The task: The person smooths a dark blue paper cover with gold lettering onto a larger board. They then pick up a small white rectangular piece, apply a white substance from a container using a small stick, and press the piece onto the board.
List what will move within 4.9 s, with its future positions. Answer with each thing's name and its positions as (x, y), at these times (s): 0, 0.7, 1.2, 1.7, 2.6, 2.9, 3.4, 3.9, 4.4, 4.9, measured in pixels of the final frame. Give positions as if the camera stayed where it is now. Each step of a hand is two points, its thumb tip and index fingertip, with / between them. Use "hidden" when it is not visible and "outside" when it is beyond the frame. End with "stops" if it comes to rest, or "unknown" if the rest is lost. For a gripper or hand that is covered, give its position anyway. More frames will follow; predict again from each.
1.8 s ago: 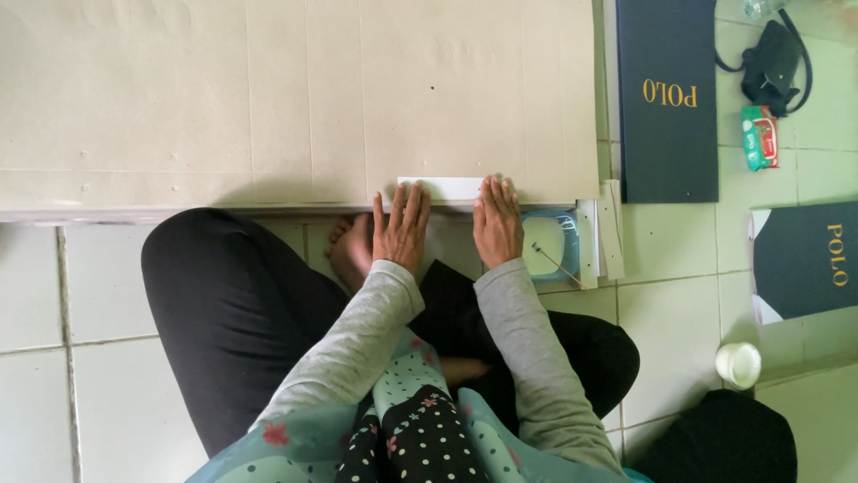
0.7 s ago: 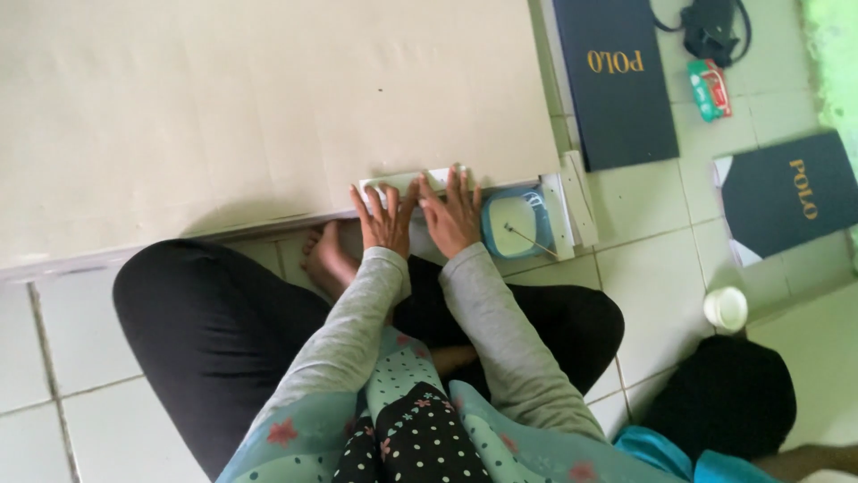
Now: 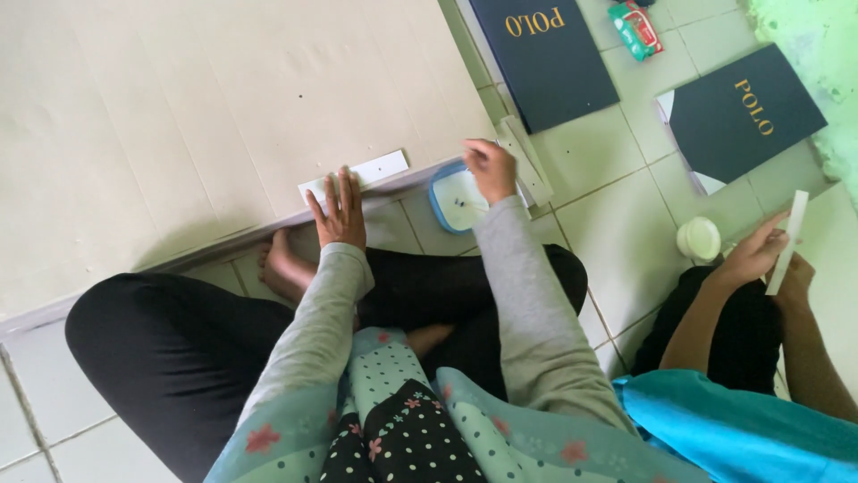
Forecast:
white cardboard strip with two holes: hidden hidden (519, 147) (519, 146) (498, 132) (435, 171) (379, 232) (394, 230) stops
left hand: (348, 205)/(352, 174) (423, 236)/(432, 220) (522, 182)/(515, 167) (520, 184)/(512, 174) (509, 166)/(494, 150) (461, 177)/(449, 161) (396, 242)/(386, 217) (404, 242)/(399, 216) stops
right hand: (464, 155)/(461, 144) (531, 190)/(534, 171) (527, 183)/(533, 170) (541, 173)/(535, 169) (529, 154)/(528, 148) (481, 178)/(475, 172) (493, 214)/(501, 202) (468, 197)/(465, 193) (459, 209)/(454, 203) (452, 201)/(454, 205)

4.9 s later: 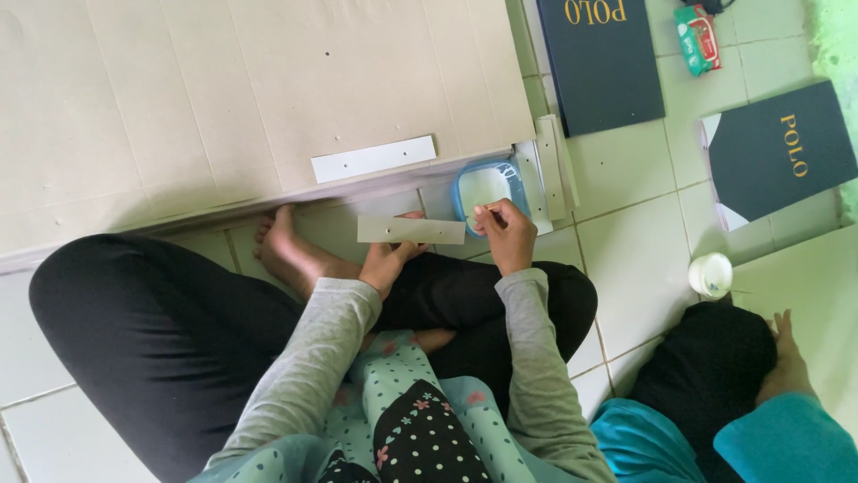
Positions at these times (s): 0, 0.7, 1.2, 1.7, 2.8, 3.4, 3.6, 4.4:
small wooden glue stick: (493, 216) (525, 205) (452, 231) (462, 227) (483, 218) (500, 221) (499, 222) (488, 216)
left hand: (416, 246)/(417, 215) (421, 241)/(417, 208) (423, 236)/(417, 201) (420, 234)/(417, 199) (413, 232)/(410, 200) (423, 242)/(421, 211) (427, 245)/(427, 215) (432, 245)/(435, 217)
right hand: (477, 209)/(479, 213) (525, 204)/(528, 208) (448, 229)/(455, 229) (457, 226)/(464, 225) (477, 218)/(484, 217) (483, 217)/(485, 215) (483, 215)/(486, 218) (469, 213)/(474, 218)

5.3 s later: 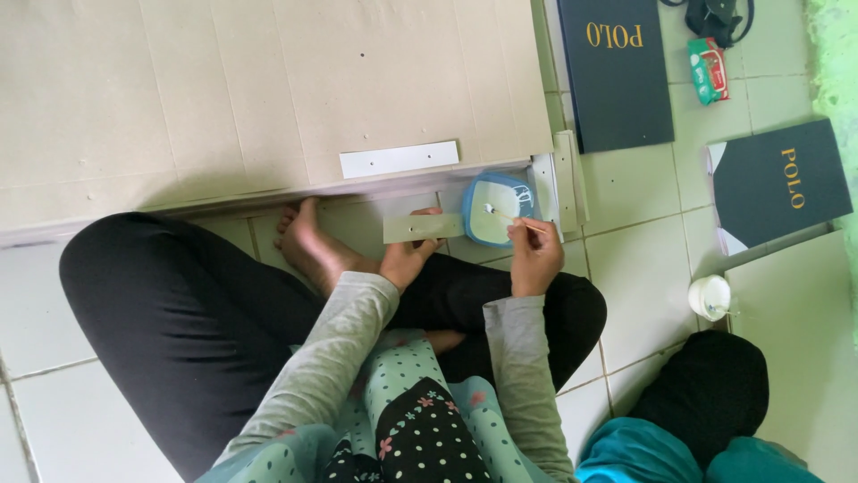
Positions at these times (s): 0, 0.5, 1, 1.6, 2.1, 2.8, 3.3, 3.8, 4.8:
white cardboard strip with two holes: (424, 227) (423, 220) (424, 220) (429, 222) (427, 221) (426, 219) (428, 220) (426, 219) (414, 210)
small wooden glue stick: (517, 221) (475, 231) (481, 231) (463, 235) (467, 237) (464, 238) (464, 236) (471, 234) (517, 225)
left hand: (438, 240)/(435, 210) (433, 237)/(434, 200) (435, 234)/(436, 199) (434, 236)/(437, 200) (431, 233)/(432, 196) (430, 234)/(432, 196) (430, 234)/(433, 198) (430, 231)/(432, 195) (426, 224)/(419, 190)
right hand: (516, 221)/(521, 219) (484, 232)/(491, 231) (482, 231)/(490, 230) (463, 234)/(470, 232) (467, 235)/(476, 232) (464, 236)/(472, 234) (464, 233)/(471, 231) (472, 231)/(480, 230) (535, 226)/(548, 218)

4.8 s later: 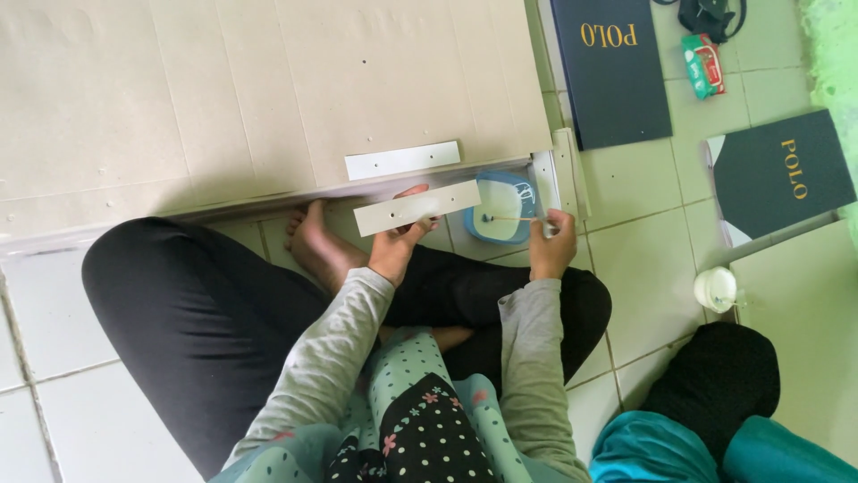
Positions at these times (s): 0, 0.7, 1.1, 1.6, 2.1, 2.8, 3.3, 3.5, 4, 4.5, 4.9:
white cardboard strip with two holes: (418, 207) (377, 233) (341, 242) (223, 135) (73, 162) (40, 186) (15, 213) (2, 213) (2, 220) (24, 218) (27, 217)
left hand: (430, 220)/(423, 187) (388, 255)/(385, 217) (341, 267)/(334, 226) (232, 307)/(232, 275) outside (8, 223)/(15, 217) outside outside outside (15, 239)/outside (16, 238)/outside
right hand: (537, 221)/(550, 212) (434, 250)/(448, 201) (367, 259)/(371, 199) (227, 151)/(224, 92) (87, 187)/(63, 130) (47, 207)/(35, 186) (28, 230)/(11, 208) (19, 230)/outside (26, 232)/(12, 216) (33, 233)/(22, 218) (38, 236)/(23, 220)

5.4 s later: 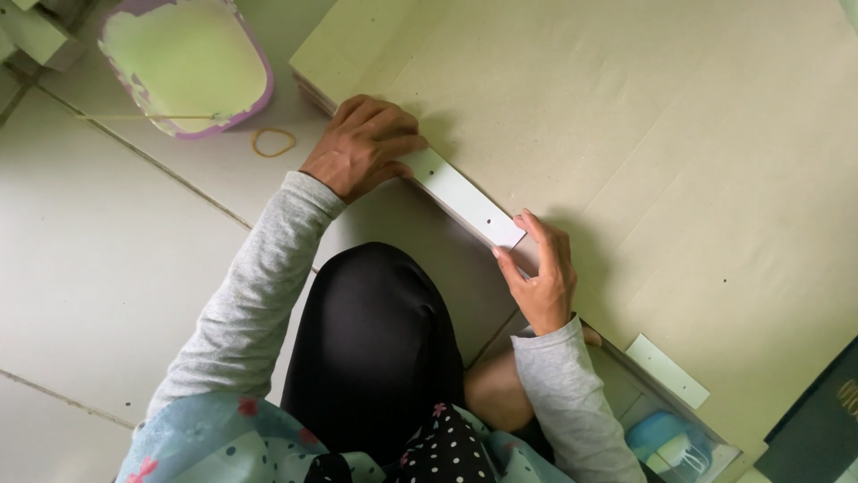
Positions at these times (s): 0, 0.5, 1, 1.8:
right hand: (496, 244)/(523, 213) (503, 242)/(538, 210) (502, 247)/(532, 218) (500, 241)/(505, 237)

